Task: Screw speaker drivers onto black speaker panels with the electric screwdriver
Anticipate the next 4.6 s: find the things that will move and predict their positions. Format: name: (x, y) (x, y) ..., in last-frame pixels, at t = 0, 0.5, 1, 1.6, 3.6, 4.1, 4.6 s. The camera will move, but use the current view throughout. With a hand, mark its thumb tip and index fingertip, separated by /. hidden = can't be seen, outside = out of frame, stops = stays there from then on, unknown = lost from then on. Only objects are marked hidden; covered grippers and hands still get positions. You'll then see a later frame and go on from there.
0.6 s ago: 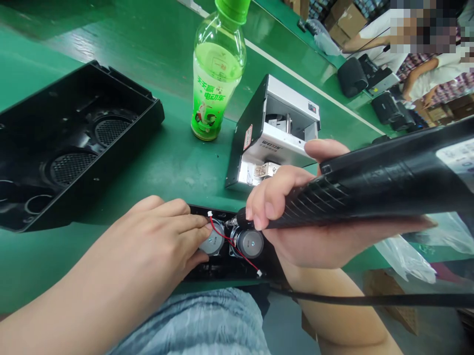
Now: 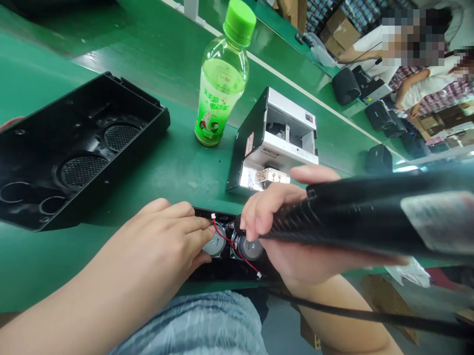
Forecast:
black electric screwdriver: (363, 215) hidden hidden (472, 126) (358, 320) (420, 229) (473, 152)
left hand: (215, 247)/(213, 240) (210, 245)/(209, 242) (204, 251)/(205, 244) (204, 250)/(212, 239) (210, 251)/(215, 240) (218, 253)/(213, 256) (226, 249)/(220, 262)
right hand: (424, 243)/(307, 173) (261, 267)/(258, 226) unknown

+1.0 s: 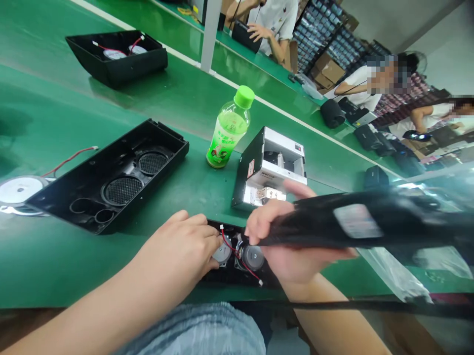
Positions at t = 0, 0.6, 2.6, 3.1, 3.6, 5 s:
black electric screwdriver: (355, 221) (382, 166) (324, 289) (362, 229) (393, 180) hidden
left hand: (213, 259)/(215, 252) (214, 257)/(221, 247) (219, 258)/(224, 247) (226, 259)/(222, 262) (233, 257)/(228, 267) (217, 254)/(216, 257)
right hand: (403, 270)/(283, 189) (435, 169)/(346, 138) (403, 311)/(329, 250) unknown

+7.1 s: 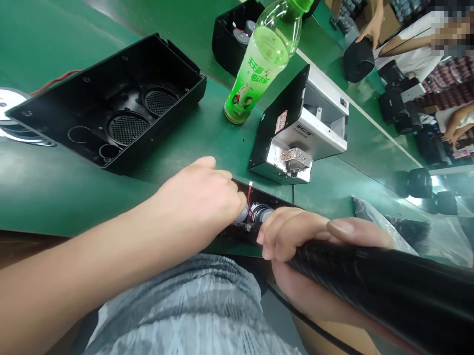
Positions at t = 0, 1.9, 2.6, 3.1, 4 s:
black electric screwdriver: hidden hidden (404, 149) (381, 154) (423, 149)
black speaker panel with two drivers: (244, 215) (264, 215) (260, 218) stops
left hand: (223, 212)/(224, 217) (231, 233)/(229, 166) (236, 246)/(235, 173) (239, 247)/(238, 173) (242, 246)/(241, 172)

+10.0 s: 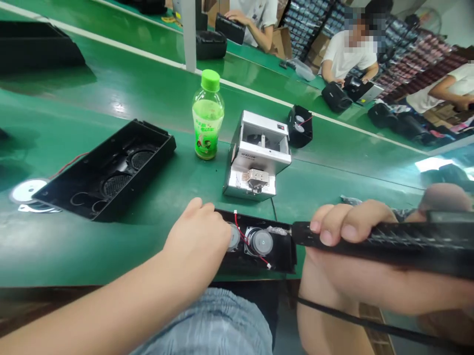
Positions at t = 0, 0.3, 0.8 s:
black electric screwdriver: (385, 242) (436, 137) (356, 94)
left hand: (211, 241)/(214, 257) (204, 236)/(211, 250) (206, 236)/(208, 248)

